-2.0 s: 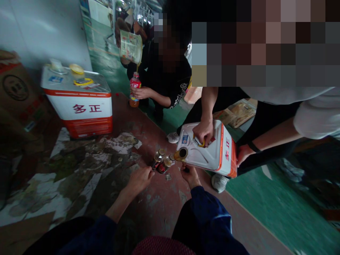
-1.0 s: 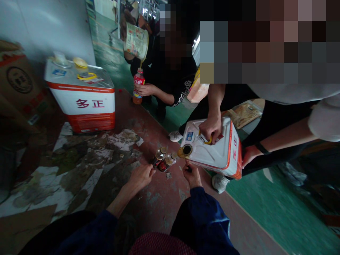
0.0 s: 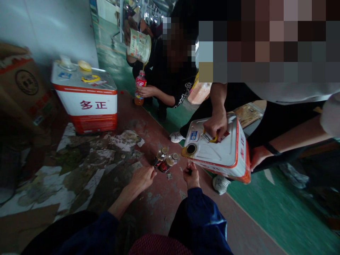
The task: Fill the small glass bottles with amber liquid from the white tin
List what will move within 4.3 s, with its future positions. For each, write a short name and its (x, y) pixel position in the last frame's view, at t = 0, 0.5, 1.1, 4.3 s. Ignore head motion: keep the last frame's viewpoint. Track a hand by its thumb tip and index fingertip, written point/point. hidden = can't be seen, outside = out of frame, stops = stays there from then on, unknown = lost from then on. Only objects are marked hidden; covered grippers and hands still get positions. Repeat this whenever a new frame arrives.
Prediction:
small black cap: (189, 171) (187, 168) (187, 169) (88, 148)
left hand: (154, 173)/(153, 174) (154, 172)/(152, 173) (155, 173)/(154, 175) (88, 139)/(88, 137)

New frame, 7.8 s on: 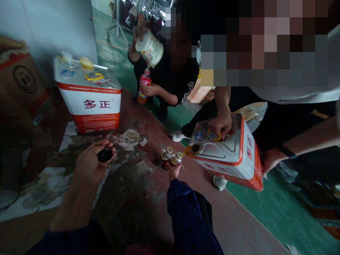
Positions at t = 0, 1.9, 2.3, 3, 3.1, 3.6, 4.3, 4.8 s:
small black cap: (105, 154) (113, 154) (114, 151) (115, 152) (117, 151) (117, 146) stops
left hand: (107, 147)/(106, 142) (117, 146)/(115, 142) (109, 139)/(116, 142) (116, 146)/(116, 142) (117, 144)/(115, 142) (112, 140)/(113, 139) (109, 140)/(111, 140) (109, 140)/(111, 140)

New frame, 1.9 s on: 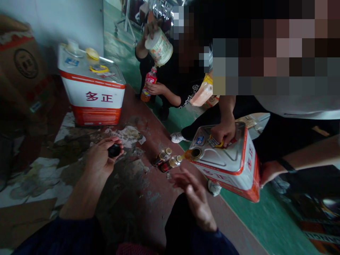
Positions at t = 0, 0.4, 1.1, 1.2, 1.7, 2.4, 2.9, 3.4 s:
small black cap: (114, 150) (115, 147) (115, 149) (117, 148) (118, 142) stops
left hand: (118, 142)/(117, 138) (110, 134)/(117, 138) (117, 142)/(117, 138) (118, 140)/(117, 139) (114, 135)/(115, 135) stops
right hand: (187, 185)/(180, 168) (295, 207)/(257, 166) unknown

